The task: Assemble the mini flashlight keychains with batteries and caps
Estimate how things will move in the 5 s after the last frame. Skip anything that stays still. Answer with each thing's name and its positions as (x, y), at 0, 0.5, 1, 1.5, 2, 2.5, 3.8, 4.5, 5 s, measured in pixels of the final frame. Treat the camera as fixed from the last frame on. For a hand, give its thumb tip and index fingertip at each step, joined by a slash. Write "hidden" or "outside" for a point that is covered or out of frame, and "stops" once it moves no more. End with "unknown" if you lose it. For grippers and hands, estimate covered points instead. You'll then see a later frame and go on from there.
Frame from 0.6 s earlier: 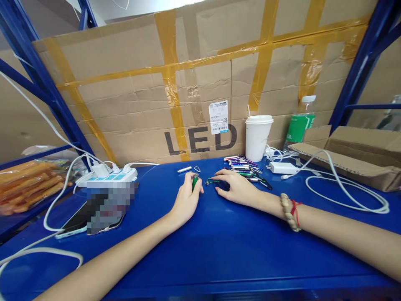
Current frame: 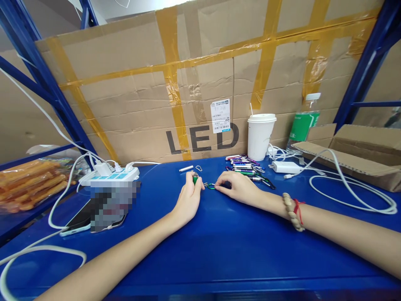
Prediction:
green mini flashlight body: (195, 180) (195, 181) (196, 180) (196, 182) (197, 181) (198, 182) (200, 186) (203, 187) (202, 182)
green cap with carabiner: (212, 186) (213, 187) (212, 189) (212, 188) (212, 188) (213, 184) (211, 180) (210, 175) (207, 173)
left hand: (201, 177)/(200, 182) (203, 180)/(199, 182) (205, 182)/(200, 182) (206, 183)/(201, 183) (207, 186)/(202, 182) (208, 183)/(202, 182) (208, 183)/(206, 188) (212, 185)/(211, 191) (208, 181)/(210, 184)
right hand: (217, 186)/(216, 188) (214, 189)/(213, 187) (213, 189)/(211, 182) (214, 190)/(214, 187) (213, 190)/(210, 185) (213, 185)/(213, 186) (214, 185)/(209, 185) (215, 178)/(206, 173) (214, 178)/(205, 171)

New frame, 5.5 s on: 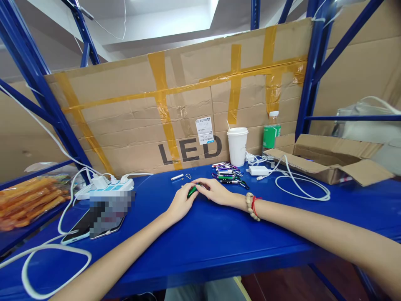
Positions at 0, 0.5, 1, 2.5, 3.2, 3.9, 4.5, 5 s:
green mini flashlight body: (192, 191) (208, 181) (213, 184) (224, 185) stops
green cap with carabiner: (200, 186) (215, 170) (221, 179) hidden hidden hidden hidden hidden
silver mini flashlight body: (177, 177) (177, 177) (177, 177) hidden (171, 179) (183, 180) (187, 178) (189, 178)
small button battery: hidden hidden (192, 190) (192, 190) (192, 190) (190, 190) (189, 178) (191, 178)
left hand: (198, 191)/(201, 189) (193, 190)/(192, 182) (189, 190)/(191, 189) (180, 179)/(182, 175) (170, 180)/(172, 175) (185, 182)/(189, 181) (191, 180)/(192, 180) (190, 180)/(193, 179)
right hand: (197, 186)/(191, 184) (209, 169)/(210, 174) (217, 184)/(221, 180) (199, 200)/(199, 195) (192, 186)/(191, 183) (191, 191)/(192, 190) (191, 177)/(190, 178) (191, 179)/(192, 181)

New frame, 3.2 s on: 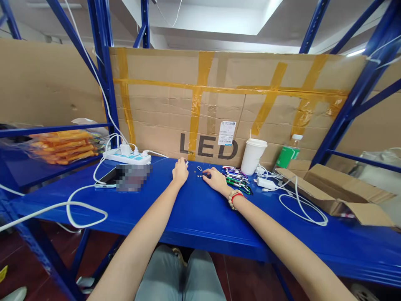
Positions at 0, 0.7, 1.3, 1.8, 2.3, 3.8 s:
silver mini flashlight body: (186, 164) (198, 168) (202, 168) (204, 168) (199, 165) (200, 168)
small button battery: (200, 176) (201, 178) (205, 168) (206, 168) (201, 166) hidden
left hand: (186, 165)/(187, 162) (198, 170)/(202, 171) (204, 170)/(204, 171) (204, 170)/(205, 170) (199, 164)/(200, 166) (199, 168)/(202, 169)
right hand: (203, 176)/(202, 174) (202, 179)/(202, 179) (207, 167)/(205, 169) (206, 168)/(206, 171) (204, 173)/(202, 168) (204, 172)/(203, 173)

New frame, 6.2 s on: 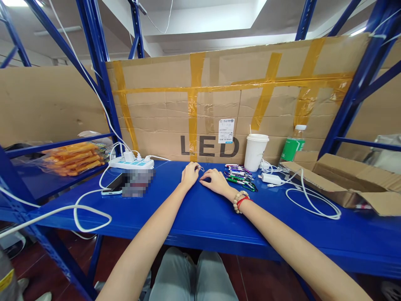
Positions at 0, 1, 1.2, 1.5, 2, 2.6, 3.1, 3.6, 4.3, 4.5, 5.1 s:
silver mini flashlight body: (197, 167) (200, 168) (202, 168) (203, 168) (203, 167) (202, 166) (202, 168) (202, 167) (206, 167) (207, 168) (211, 171)
small button battery: (200, 180) (203, 171) (206, 166) (205, 166) hidden hidden hidden hidden hidden hidden hidden
small button battery: hidden hidden hidden hidden hidden hidden (207, 175) (208, 176) (210, 166) (210, 167) (213, 171)
left hand: (198, 168)/(201, 169) (203, 167)/(204, 169) (204, 169)/(205, 171) (204, 169)/(207, 171) (204, 169)/(206, 170) (204, 166)/(204, 168) (205, 168)/(205, 170) (203, 169)/(205, 169) (208, 169)/(210, 171) (209, 170)/(211, 171) (211, 174)/(213, 172)
right hand: (201, 181)/(200, 181) (204, 172)/(202, 173) (208, 165)/(204, 164) (207, 166)/(204, 166) (207, 166)/(205, 167) (208, 177)/(207, 176) (209, 176)/(205, 175) (208, 177)/(206, 176) (210, 167)/(209, 166) (210, 169)/(209, 167) (212, 173)/(213, 174)

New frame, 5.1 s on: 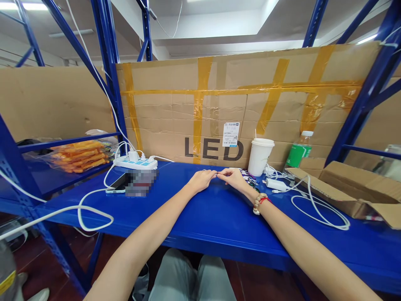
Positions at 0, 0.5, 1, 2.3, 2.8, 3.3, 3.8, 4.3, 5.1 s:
silver mini flashlight body: (214, 174) (213, 173) (212, 169) (208, 169) (208, 170) (208, 172) (208, 171) (210, 170) (212, 170)
small button battery: hidden hidden hidden hidden hidden hidden (212, 179) (217, 169) (215, 168)
left hand: (215, 176)/(217, 175) (214, 176)/(216, 174) (213, 171)/(215, 169) (210, 170)/(211, 169) (210, 172)/(211, 171) (211, 172)/(212, 172) (212, 173)/(212, 173) stops
right hand: (216, 175)/(216, 177) (216, 174)/(217, 178) (215, 171)/(215, 176) (211, 182)/(206, 181) (214, 182)/(209, 178) (216, 181)/(210, 180) (214, 180)/(211, 180) (217, 170)/(216, 170) (216, 168)/(215, 168)

